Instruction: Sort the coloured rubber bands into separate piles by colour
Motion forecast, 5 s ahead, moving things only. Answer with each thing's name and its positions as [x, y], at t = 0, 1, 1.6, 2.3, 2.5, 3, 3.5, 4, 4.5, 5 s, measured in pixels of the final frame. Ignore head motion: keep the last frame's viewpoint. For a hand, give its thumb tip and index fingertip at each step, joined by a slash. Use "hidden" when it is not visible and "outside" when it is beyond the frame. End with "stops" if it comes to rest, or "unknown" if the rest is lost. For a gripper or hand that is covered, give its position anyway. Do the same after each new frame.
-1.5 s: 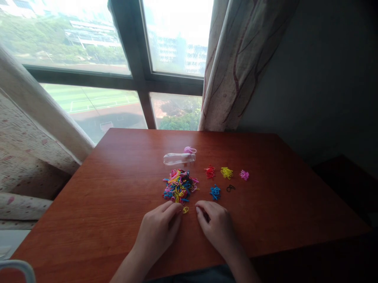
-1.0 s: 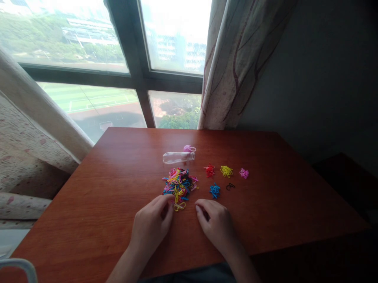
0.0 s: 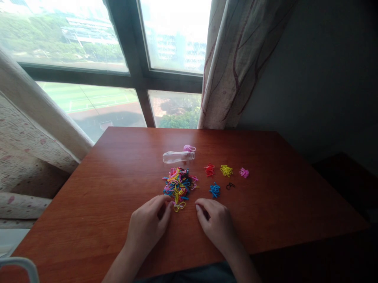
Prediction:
blue rubber band: hidden hidden [172, 198] [169, 201] [166, 199] [209, 188] [211, 189] hidden hidden hidden
left hand: [169, 204]/[171, 203] [170, 199]/[172, 195] [170, 201]/[174, 198] [163, 205]/[165, 204] [162, 204]/[163, 204] [202, 189]/[204, 191] [205, 191]/[207, 194] [165, 203]/[168, 201] [167, 206]/[170, 205] [167, 207]/[170, 206]
right hand: [200, 207]/[194, 208] [200, 207]/[195, 208] [200, 207]/[194, 208] [200, 206]/[194, 207] [200, 206]/[195, 207] [201, 209]/[198, 214] [202, 208]/[199, 214] [200, 207]/[194, 208] [197, 204]/[192, 205] [191, 201]/[189, 203]

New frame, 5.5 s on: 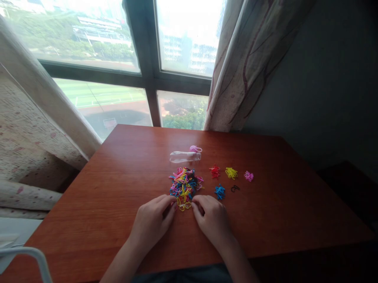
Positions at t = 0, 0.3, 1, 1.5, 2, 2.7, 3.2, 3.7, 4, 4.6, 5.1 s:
yellow rubber band: [188, 206] [188, 206] [191, 202] [228, 177] [231, 176] hidden hidden hidden hidden hidden hidden
pale pink rubber band: [184, 206] [184, 206] [184, 206] [184, 206] [184, 206] [184, 206] [184, 205] [187, 204] [190, 204] [246, 181] [251, 179]
right hand: [196, 204]/[193, 206] [195, 209]/[190, 208] [195, 207]/[193, 210] [230, 182]/[229, 184] [234, 179]/[233, 180] [197, 209]/[194, 214] [189, 208]/[186, 209] [193, 206]/[190, 210] [196, 207]/[194, 210] [249, 186]/[248, 187] [255, 181]/[254, 181]

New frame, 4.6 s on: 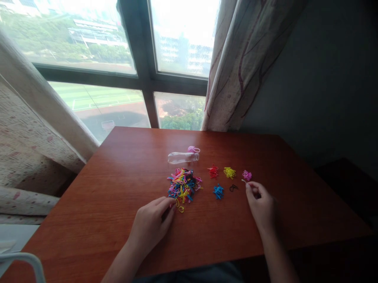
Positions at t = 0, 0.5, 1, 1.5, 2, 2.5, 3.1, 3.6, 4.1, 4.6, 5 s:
yellow rubber band: [181, 209] [181, 209] [182, 207] [213, 182] [229, 168] [223, 168] stops
pink rubber band: hidden hidden hidden hidden hidden hidden [179, 207] [182, 208] [188, 212] [245, 180] [247, 178]
left hand: [173, 207]/[175, 207] [172, 209]/[176, 208] [178, 209]/[181, 210] [209, 184]/[210, 187] [228, 170]/[230, 169] [195, 191]/[199, 192] [174, 208]/[175, 210] stops
right hand: [247, 186]/[247, 186] [253, 180]/[253, 180] [231, 196]/[227, 195] [213, 211]/[208, 211] [214, 211]/[207, 211] [212, 211]/[206, 212] [197, 215]/[192, 217] [187, 212]/[185, 215] [194, 213]/[191, 217] [248, 185]/[247, 185] [249, 180]/[249, 180]

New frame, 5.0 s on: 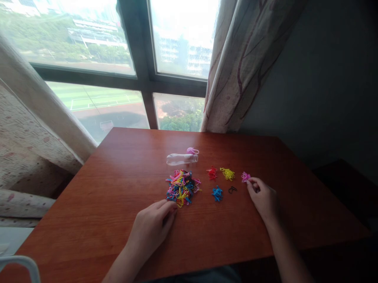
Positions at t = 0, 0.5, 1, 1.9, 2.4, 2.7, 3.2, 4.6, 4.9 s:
blue rubber band: [188, 202] [188, 202] [188, 202] [190, 202] [216, 192] [219, 193] hidden hidden hidden
yellow rubber band: hidden hidden hidden hidden hidden hidden hidden [180, 202] [178, 211]
left hand: [172, 211]/[175, 213] [172, 211]/[175, 212] [179, 205]/[184, 205] [183, 203]/[185, 204] [211, 193]/[212, 196] [214, 193]/[216, 195] [189, 204]/[192, 204] [173, 206]/[178, 204] [174, 207]/[179, 205]
right hand: [249, 181]/[248, 181] [240, 191]/[238, 190] [210, 209]/[206, 212] [211, 209]/[207, 211] [211, 214]/[208, 221] [212, 214]/[209, 220] [209, 212]/[204, 213] [184, 206]/[183, 209] [187, 205]/[184, 210]

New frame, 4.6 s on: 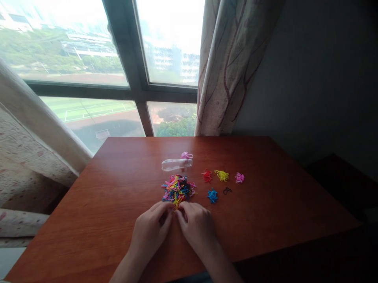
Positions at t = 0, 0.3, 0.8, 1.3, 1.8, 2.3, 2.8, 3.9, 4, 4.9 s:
yellow rubber band: [176, 207] [175, 216] [172, 218] [178, 215] [226, 175] hidden hidden hidden hidden hidden
right hand: [181, 211]/[180, 214] [184, 210]/[181, 215] [178, 218]/[178, 219] [184, 214]/[180, 217] [230, 174]/[230, 177] [218, 189]/[216, 190] [198, 211]/[194, 214] stops

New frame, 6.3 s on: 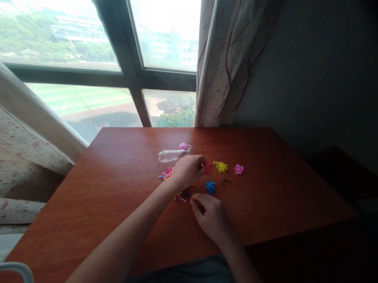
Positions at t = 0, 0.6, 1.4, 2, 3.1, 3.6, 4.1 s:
black rubber band: [187, 195] [187, 195] [188, 195] [187, 198] [188, 198] [226, 182] [227, 183]
left hand: [203, 167]/[205, 168] [194, 173]/[197, 173] [169, 209]/[174, 208] [169, 208]/[174, 208] [173, 205]/[176, 202] [169, 205]/[173, 201] [169, 206]/[174, 204]
right hand: [195, 201]/[191, 204] [195, 202]/[191, 205] [194, 199]/[191, 200] [194, 200]/[191, 202] [194, 201]/[191, 204] [230, 184]/[229, 186] [231, 186]/[230, 187]

